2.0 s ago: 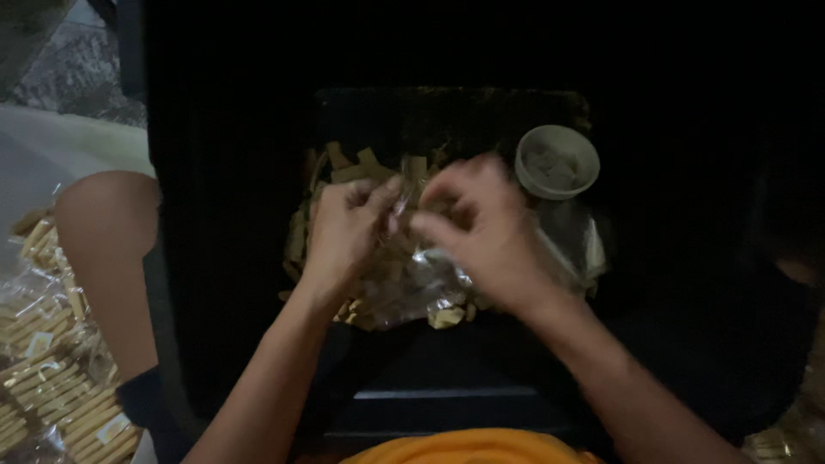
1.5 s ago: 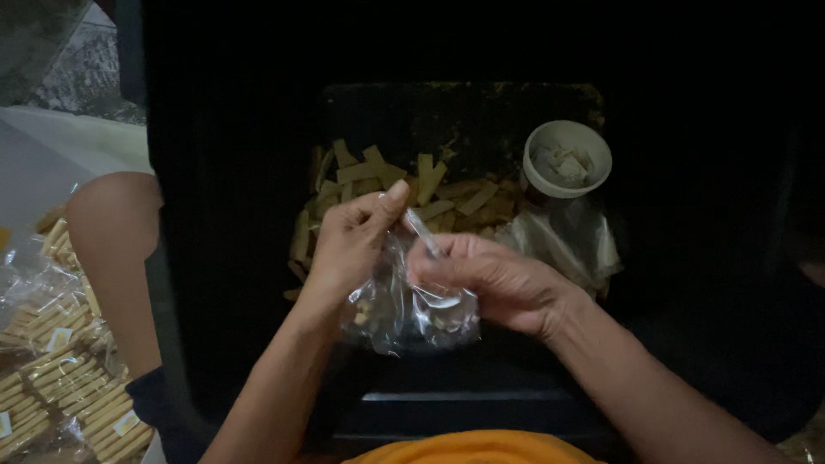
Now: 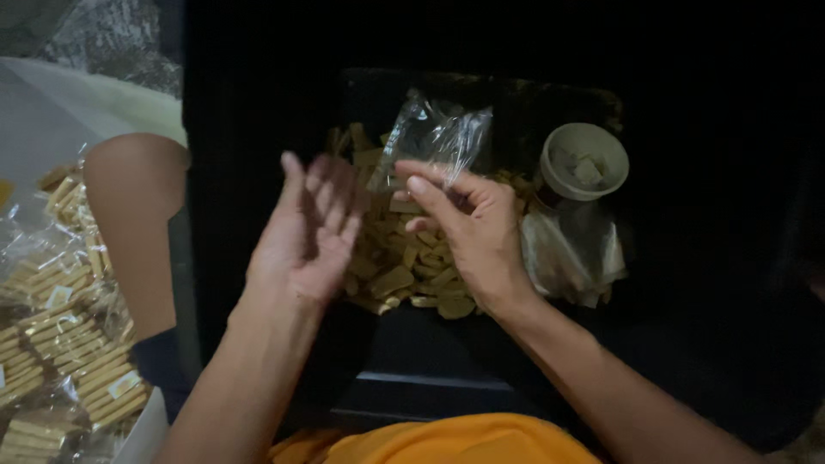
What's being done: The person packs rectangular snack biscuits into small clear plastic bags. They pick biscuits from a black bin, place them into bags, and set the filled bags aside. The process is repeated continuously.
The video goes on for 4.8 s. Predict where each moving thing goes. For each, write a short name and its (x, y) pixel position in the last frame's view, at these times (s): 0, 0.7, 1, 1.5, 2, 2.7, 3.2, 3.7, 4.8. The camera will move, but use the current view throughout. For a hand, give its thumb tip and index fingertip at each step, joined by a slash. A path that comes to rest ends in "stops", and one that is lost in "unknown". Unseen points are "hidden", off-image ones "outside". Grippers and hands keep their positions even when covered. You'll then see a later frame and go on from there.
clear plastic bag: (432, 144) (357, 160) (334, 188) (368, 177) (404, 203) (361, 159) (331, 149) (349, 155) (405, 123)
rectangular biscuit: hidden hidden (430, 151) (366, 198) (359, 200) (353, 202) (321, 194) (339, 198) (387, 170)
left hand: (288, 161)/(325, 157) (305, 187)/(323, 170) (309, 193)/(319, 171) (321, 170)/(371, 165) (358, 196)/(395, 191) (320, 195)/(341, 196) (289, 185)/(303, 185) (309, 190)/(327, 190) (356, 152)/(386, 158)
right hand: (414, 183)/(400, 161) (400, 240)/(397, 213) (469, 156)/(465, 147) (400, 227)/(389, 207) (405, 232)/(391, 212) (471, 203)/(466, 180) (417, 175)/(408, 156) (459, 200)/(454, 173) (421, 162)/(439, 152)

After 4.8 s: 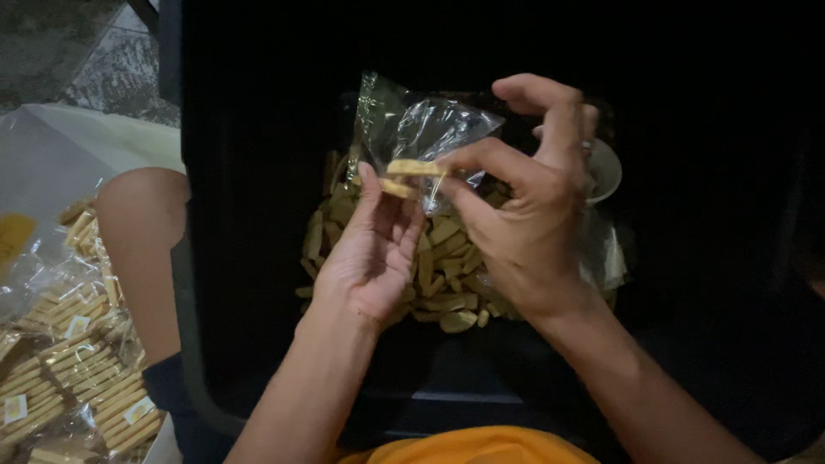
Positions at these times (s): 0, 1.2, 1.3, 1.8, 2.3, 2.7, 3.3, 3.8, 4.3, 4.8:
clear plastic bag: (415, 142) (371, 137) (358, 136) (349, 146) (415, 121) (427, 115) (423, 126) (373, 129) (381, 156) (364, 153)
rectangular biscuit: (397, 188) (352, 189) (342, 190) (332, 195) (405, 171) (391, 169) (402, 189) (340, 185) (358, 222) (347, 215)
rectangular biscuit: (416, 168) (351, 175) (341, 175) (331, 183) (405, 156) (393, 152) (402, 173) (340, 170) (359, 207) (346, 201)
rectangular biscuit: hidden hidden hidden hidden (438, 124) (445, 121) (404, 156) (338, 156) (352, 192) (340, 188)
left hand: (366, 172)/(397, 176) (322, 177)/(338, 178) (313, 172)/(330, 179) (305, 179)/(319, 186) (373, 162)/(399, 164) (378, 154)/(394, 156) (387, 157)/(403, 162) (326, 154)/(334, 163) (336, 195)/(347, 196) (322, 193)/(330, 192)
right hand: (431, 181)/(448, 171) (470, 263)/(466, 255) (471, 272)/(466, 251) (427, 272)/(427, 256) (470, 142)/(478, 117) (490, 136)/(493, 108) (472, 133)/(447, 122) (490, 121)/(495, 144) (455, 315)/(443, 294) (429, 277)/(414, 263)

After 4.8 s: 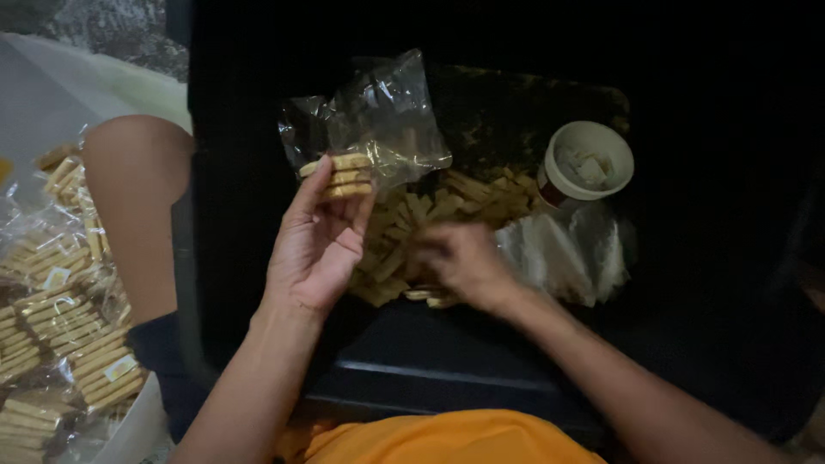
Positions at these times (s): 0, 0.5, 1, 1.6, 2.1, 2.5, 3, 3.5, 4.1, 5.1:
clear plastic bag: (367, 129) (410, 116) (460, 150) (382, 122) (382, 106) (365, 109) (378, 112) (478, 125) (405, 125) (411, 110)
rectangular biscuit: (346, 191) (386, 193) (427, 213) (346, 197) (357, 182) (343, 188) (350, 189) (438, 197) (374, 183) (382, 180)
rectangular biscuit: (346, 177) (386, 177) (431, 201) (343, 181) (353, 165) (340, 170) (347, 172) (443, 181) (374, 169) (379, 164)
rectangular biscuit: (340, 162) (380, 161) (435, 186) (342, 162) (353, 146) (339, 151) (347, 153) (449, 162) (376, 153) (379, 145)
rectangular biscuit: hidden (454, 132) (427, 160) (341, 141) (352, 125) (338, 130) (345, 134) (446, 140) (377, 137) (379, 127)
wide rectangular biscuit: hidden hidden hidden hidden (535, 131) (456, 297) stops
rectangular biscuit: hidden hidden hidden hidden hidden hidden (528, 137) (453, 115) (376, 120) (376, 108)
left hand: (323, 166)/(330, 165) (359, 164)/(373, 160) (420, 162)/(435, 131) (294, 141)/(323, 146) (313, 125)/(343, 130) (297, 130)/(331, 135) (305, 133)/(336, 138) (418, 123)/(446, 133) (346, 113)/(371, 129) (342, 110)/(371, 122)
right hand: (420, 258)/(406, 243) (497, 137)/(507, 115) (520, 139)/(491, 113) (437, 311)/(428, 288) (553, 136)/(543, 104) (496, 240)/(497, 241) (563, 139)/(537, 129) (478, 134)/(498, 104) (516, 127)/(503, 106) (610, 96)/(604, 67)

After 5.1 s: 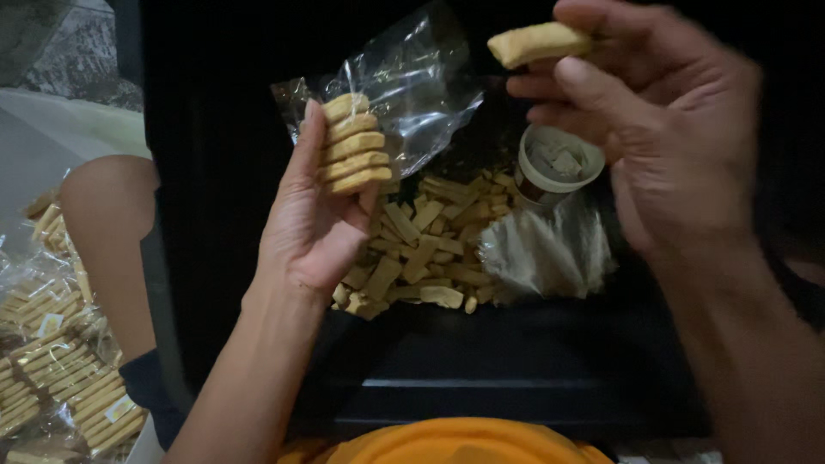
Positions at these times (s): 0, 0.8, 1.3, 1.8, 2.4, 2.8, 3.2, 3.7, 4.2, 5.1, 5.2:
clear plastic bag: (380, 106) (409, 117) (375, 104) (355, 81) (186, 12) outside (194, 6) (205, 9) (263, 44) (314, 100) (323, 110)
rectangular biscuit: (360, 180) (389, 185) (345, 177) (334, 161) (189, 99) (190, 101) (202, 109) (205, 109) (238, 137) (290, 196) (303, 196)
rectangular biscuit: (355, 165) (391, 167) (344, 161) (337, 142) (174, 79) (175, 78) (187, 87) (190, 88) (233, 114) (291, 174) (304, 174)
rectangular biscuit: (352, 146) (395, 148) (350, 142) (341, 122) (161, 49) (161, 48) (178, 59) (178, 59) (234, 86) (304, 150) (315, 151)
rectangular biscuit: (349, 126) (392, 127) (352, 120) (337, 100) (143, 16) (145, 14) (164, 28) (169, 26) (234, 58) (309, 120) (321, 123)
rectangular biscuit: (344, 107) (377, 105) (338, 98) (309, 55) outside outside outside outside (198, 12) (289, 52) (304, 63)
rectangular biscuit: (539, 44) (374, 78) (326, 72) (318, 25) outside outside outside outside outside (280, 18) (295, 32)
rectangular biscuit: hidden hidden hidden hidden hidden hidden (205, 336) outside outside (266, 84) (279, 94)
left hand: (308, 113)/(342, 123) (360, 105)/(402, 112) (301, 99)/(355, 97) (310, 85)/(346, 95) (50, 19)/(162, 27) (54, 15)/(158, 25) (77, 20)/(177, 43) (84, 14)/(179, 40) (161, 28)/(251, 55) (246, 65)/(327, 107) (275, 89)/(334, 121)
right hand: (577, 61)/(566, 31) (437, 74)/(422, 68) (394, 100)/(407, 92) (354, 62)/(363, 57) (299, 287)/(306, 283) (329, 287)/(307, 277) (239, 336)/(228, 332) outside (296, 7)/outside (243, 70)/outside (256, 84)/(256, 16)

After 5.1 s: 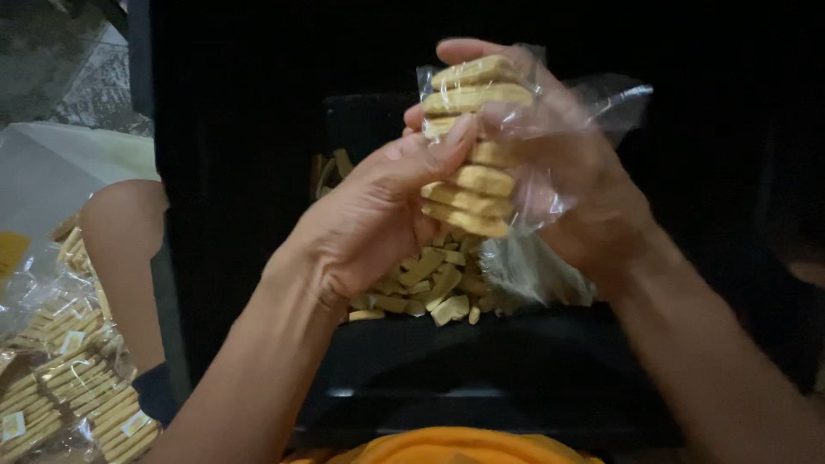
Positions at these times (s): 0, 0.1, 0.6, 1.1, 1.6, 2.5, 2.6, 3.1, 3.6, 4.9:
clear plastic bag: (509, 139) (501, 146) (432, 164) (323, 125) (367, 117) (388, 135) (383, 131) (389, 135) (400, 154) (393, 121)
rectangular biscuit: (465, 220) (463, 219) (405, 220) (309, 194) (346, 191) (372, 199) (363, 195) (368, 199) (386, 210) (377, 194)
rectangular biscuit: (467, 201) (464, 200) (404, 205) (303, 179) (341, 174) (372, 181) (364, 177) (369, 183) (389, 192) (373, 176)
rectangular biscuit: (480, 180) (476, 180) (403, 189) (299, 163) (338, 156) (380, 162) (371, 160) (379, 164) (396, 173) (371, 159)
rectangular biscuit: (487, 155) (483, 155) (403, 173) (296, 145) (335, 137) (382, 143) (373, 141) (386, 144) (403, 157) (377, 138)
rectangular biscuit: (477, 99) (475, 106) (405, 143) (278, 111) (320, 103) (353, 109) (346, 101) (354, 100) (375, 127) (355, 103)
rectangular biscuit: (474, 72) (471, 80) (392, 135) (264, 97) (307, 90) (348, 91) (340, 82) (347, 82) (371, 110) (340, 88)
rectangular biscuit: (451, 126) (448, 132) (406, 159) (297, 127) (334, 120) (343, 132) (334, 126) (342, 128) (364, 146) (379, 119)
thin rectangular biscuit: hidden hidden hidden hidden (496, 76) (396, 111) (393, 109) (402, 109) (419, 136) (454, 93)
left hand: (457, 114)/(488, 142) (463, 130)/(481, 152) (376, 145)/(401, 156) (258, 117)/(297, 123) (301, 107)/(337, 118) (369, 130)/(385, 135) (360, 127)/(380, 126) (386, 137)/(405, 126) (393, 148)/(405, 151) (349, 114)/(386, 137)
right hand: (508, 124)/(443, 50) (491, 132)/(442, 70) (503, 131)/(505, 156) (452, 252)/(443, 245) (517, 74)/(525, 65) (428, 102)/(419, 100) (424, 115)/(421, 111) (442, 100)/(422, 98) (443, 142)/(447, 139) (474, 83)/(483, 86)

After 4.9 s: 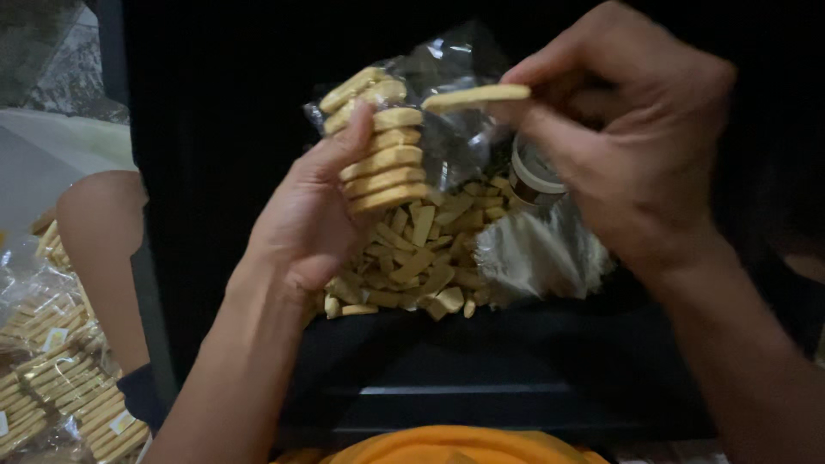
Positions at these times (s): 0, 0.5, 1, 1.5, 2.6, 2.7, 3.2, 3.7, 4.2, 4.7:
clear plastic bag: (406, 122) (420, 152) (434, 135) (374, 142) (446, 186) (442, 183) (360, 225) (385, 217) (423, 178) (358, 208)
rectangular biscuit: (389, 197) (393, 216) (399, 210) (366, 211) (408, 246) (408, 242) (385, 247) (366, 252) (387, 248) (341, 262)
rectangular biscuit: (385, 179) (391, 199) (401, 192) (363, 193) (414, 229) (414, 225) (389, 233) (369, 240) (391, 233) (341, 246)
rectangular biscuit: (383, 161) (403, 179) (414, 171) (362, 173) (422, 209) (423, 205) (394, 217) (370, 227) (395, 220) (342, 234)
rectangular biscuit: (389, 139) (414, 160) (421, 150) (363, 155) (439, 193) (439, 189) (402, 204) (372, 216) (400, 207) (345, 221)
rectangular biscuit: (367, 103) (380, 118) (390, 97) (344, 116) (423, 153) (422, 151) (382, 171) (349, 188) hidden hidden
rectangular biscuit: (352, 88) (369, 100) (384, 74) (334, 100) (424, 138) (424, 135) (386, 158) (354, 176) hidden hidden
rectangular biscuit: (392, 120) (370, 143) (374, 126) hidden hidden hidden hidden hidden hidden hidden
thin rectangular biscuit: (477, 97) (438, 129) (465, 115) (391, 122) hidden hidden hidden hidden hidden hidden
small white sachet: hidden hidden hidden hidden hidden hidden hidden (546, 148) (549, 164) hidden
left hand: (362, 116)/(398, 137) (403, 146)/(422, 144) (413, 135)/(425, 122) (351, 116)/(377, 134) (417, 170)/(433, 173) (419, 169)/(432, 172) (376, 203)/(360, 218) (374, 181)/(379, 203) (381, 174)/(406, 190) (312, 212)/(336, 218)
right hand: (498, 86)/(509, 90) (468, 120)/(474, 128) (491, 110)/(507, 121) (413, 147)/(430, 128) (468, 165)/(411, 132) (458, 166)/(414, 134) (512, 169)/(500, 162) (555, 140)/(553, 139) (514, 137)/(518, 141) (539, 224)/(526, 215)

